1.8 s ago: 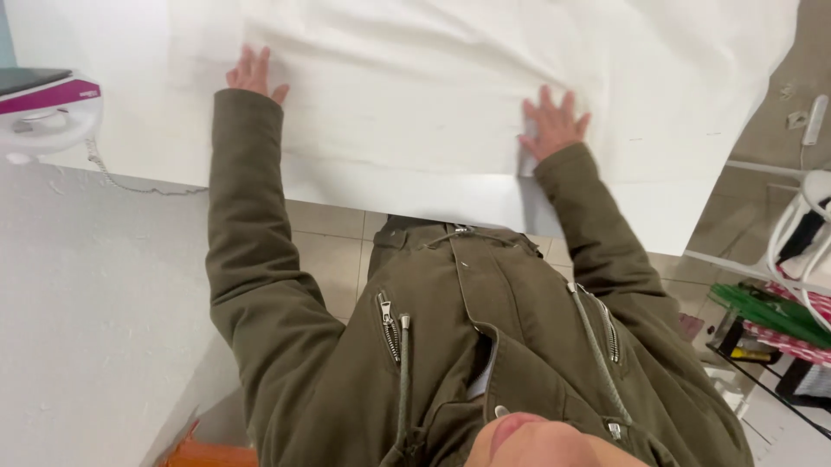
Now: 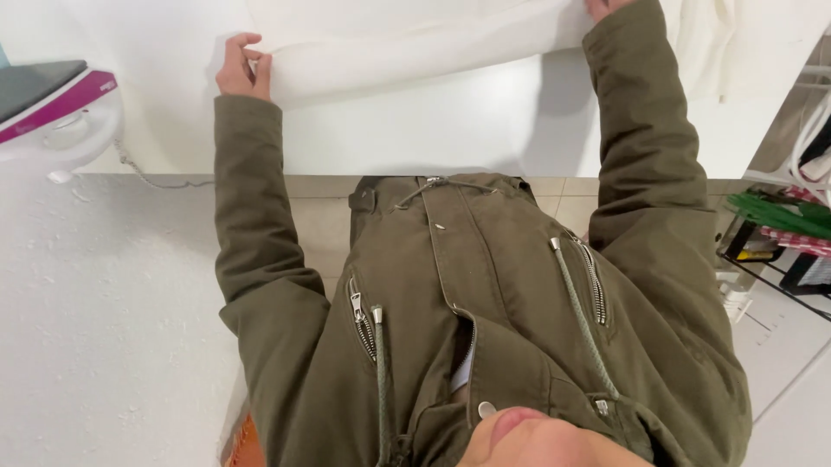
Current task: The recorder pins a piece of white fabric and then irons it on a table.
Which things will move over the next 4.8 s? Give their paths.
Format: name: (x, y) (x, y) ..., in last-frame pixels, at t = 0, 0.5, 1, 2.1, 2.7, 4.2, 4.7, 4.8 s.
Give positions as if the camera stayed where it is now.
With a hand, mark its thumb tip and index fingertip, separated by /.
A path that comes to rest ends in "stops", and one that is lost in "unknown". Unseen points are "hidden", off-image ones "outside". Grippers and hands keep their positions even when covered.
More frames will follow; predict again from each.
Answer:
white fabric: (448, 32) (447, 28) (456, 29) (461, 34) (473, 35) (496, 21) (494, 31) (490, 34)
left hand: (268, 59)/(258, 43) (261, 56)/(247, 33) (279, 77)/(265, 50) (281, 82)/(277, 46) (260, 67)/(253, 35) (246, 50)/(241, 46) (230, 190)/(228, 191) (228, 215)/(226, 202)

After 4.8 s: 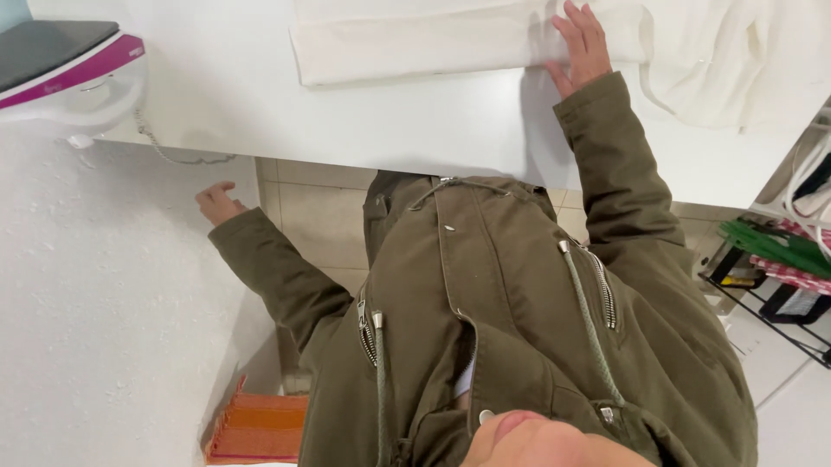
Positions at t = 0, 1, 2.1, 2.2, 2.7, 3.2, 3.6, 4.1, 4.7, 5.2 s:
white fabric: (519, 35) (536, 28) (535, 28) (534, 29) (534, 31) (533, 15) stops
white and magenta iron: (71, 75) (71, 75) (71, 75) (71, 75) (71, 75) (71, 75) (71, 75) (71, 75) (71, 75) (205, 33)
left hand: (237, 200)/(236, 187) (427, 104)/(424, 55) (404, 101)/(395, 52) (394, 102)/(383, 54) (379, 103)/(368, 62) (373, 104)/(345, 63) (312, 112)/(255, 87) (144, 93)/(62, 100) (156, 50)/(146, 45) (225, 122)/(227, 119)
right hand: (548, 66)/(556, 21) (465, 106)/(459, 55) (472, 92)/(454, 66) (471, 92)/(454, 66) (471, 91)/(452, 69) (460, 101)/(453, 57) (448, 100)/(443, 56) (411, 108)/(395, 70) (243, 77)/(228, 21) (279, 71)/(262, 42)

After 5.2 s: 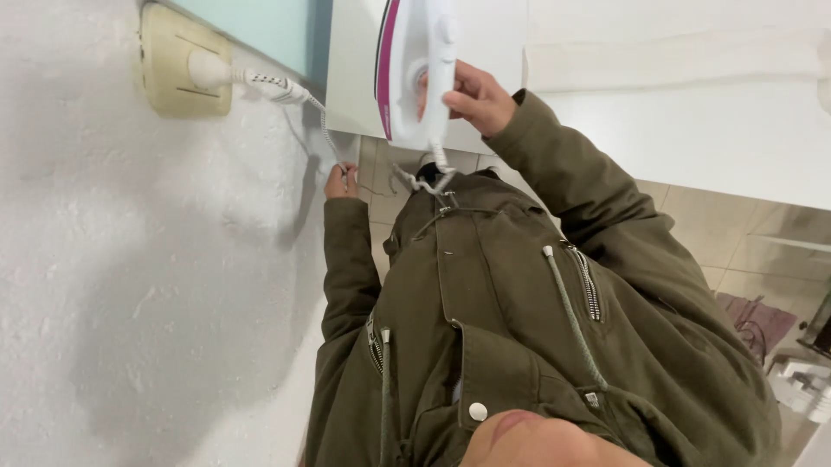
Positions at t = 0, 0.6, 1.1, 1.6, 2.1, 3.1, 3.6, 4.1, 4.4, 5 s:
white and magenta iron: (415, 67) (543, 105) (555, 143) (537, 122) (543, 119) (577, 131) (590, 133) (652, 150) (643, 153) (504, 87)
left hand: (350, 168)/(350, 165) (336, 159)/(336, 154) (496, 162)/(498, 141) (529, 176)/(541, 143) (541, 174)/(546, 139) (540, 182)/(565, 158) (557, 175)/(573, 146) (546, 204)/(560, 194) (461, 175)/(466, 149) (404, 147)/(397, 121)
right hand: (444, 100)/(422, 81) (609, 124)/(557, 100) (599, 145)/(556, 138) (542, 184)/(546, 132) (554, 173)/(562, 110) (585, 178)/(578, 116) (586, 181)/(584, 117) (621, 177)/(632, 118) (617, 175)/(629, 128) (480, 161)/(467, 118)

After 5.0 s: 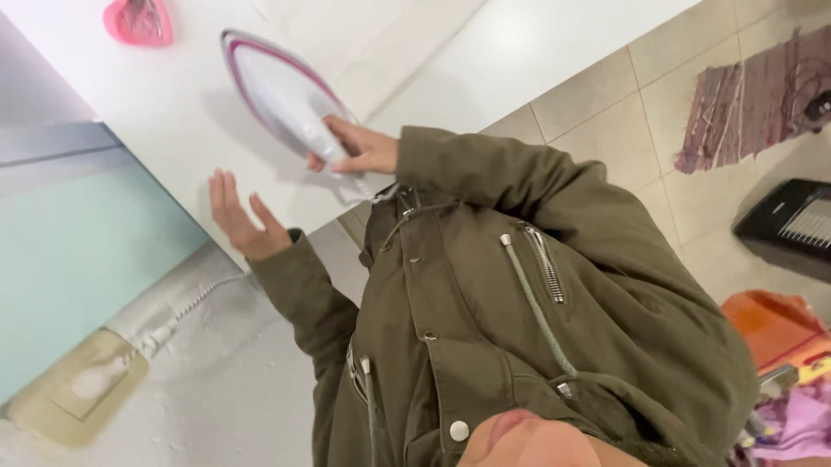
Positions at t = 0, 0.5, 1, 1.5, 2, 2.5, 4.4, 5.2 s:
white fabric: (364, 39) (364, 39) (364, 39) (364, 39) (409, 38) (446, 31) (474, 42) (473, 44)
white and magenta iron: (288, 101) (272, 144) (213, 216) stops
left hand: (250, 192)/(228, 171) (252, 217)/(230, 200) (235, 247)/(213, 233) (350, 193)/(304, 172) (307, 131)/(265, 129) (331, 148)/(292, 136) (509, 94)/(479, 50) (530, 84)/(520, 36)
right hand: (331, 168)/(308, 128) (315, 187)/(293, 163) (349, 179)/(321, 158) (500, 23)/outside outside outside unknown

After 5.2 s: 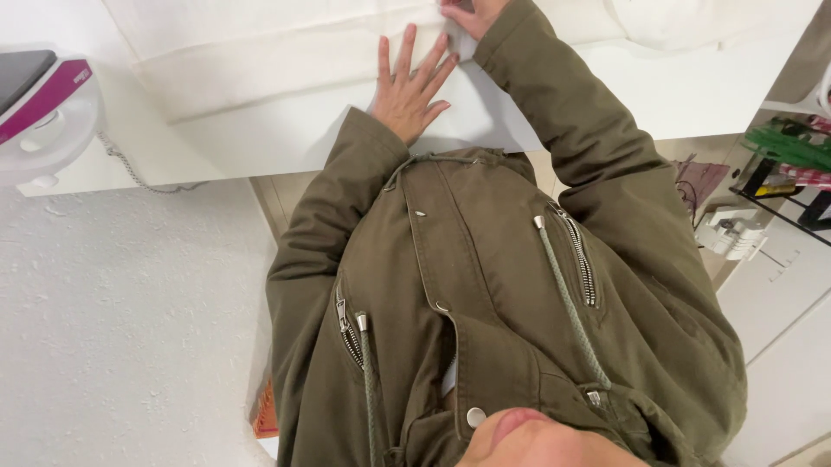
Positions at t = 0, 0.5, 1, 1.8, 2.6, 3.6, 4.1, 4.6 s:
white fabric: (403, 42) (406, 33) (399, 38) (378, 35) outside (456, 64) (467, 65) (476, 61)
left hand: (451, 105)/(453, 54) (430, 82)/(416, 32) (347, 84)/(322, 42) (196, 88)/(157, 53) (443, 89)/(423, 39) (377, 117)/(358, 82) (382, 120)/(367, 85) (478, 122)/(468, 78)
right hand: (442, 13)/(444, 3) (421, 82)/(424, 21) (420, 87)/(426, 20) (402, 92)/(407, 24) (634, 41)/(683, 4) (754, 37)/(748, 30) (767, 21)/(777, 4) (609, 57)/(626, 26)

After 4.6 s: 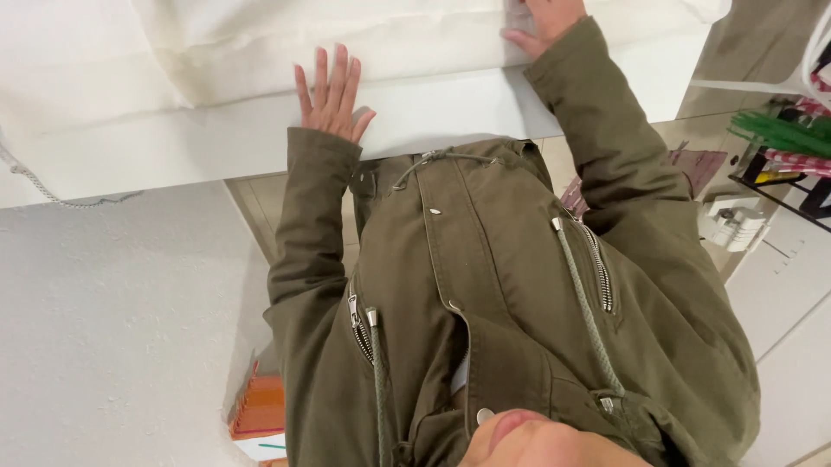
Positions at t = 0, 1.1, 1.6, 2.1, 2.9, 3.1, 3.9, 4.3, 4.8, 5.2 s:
white fabric: (357, 42) (326, 59) (343, 52) (326, 63) (277, 65) (255, 69) (335, 18) stops
white and magenta iron: outside outside outside outside outside outside outside outside outside (263, 49)
left hand: (373, 110)/(347, 60) (342, 101)/(302, 60) (439, 119)/(428, 63) (443, 115)/(429, 57) (87, 98)/(28, 80) (71, 93)/(19, 79) (160, 137)/(96, 132) (55, 135)/outside (99, 91)/(43, 63) (65, 103)/(51, 81)

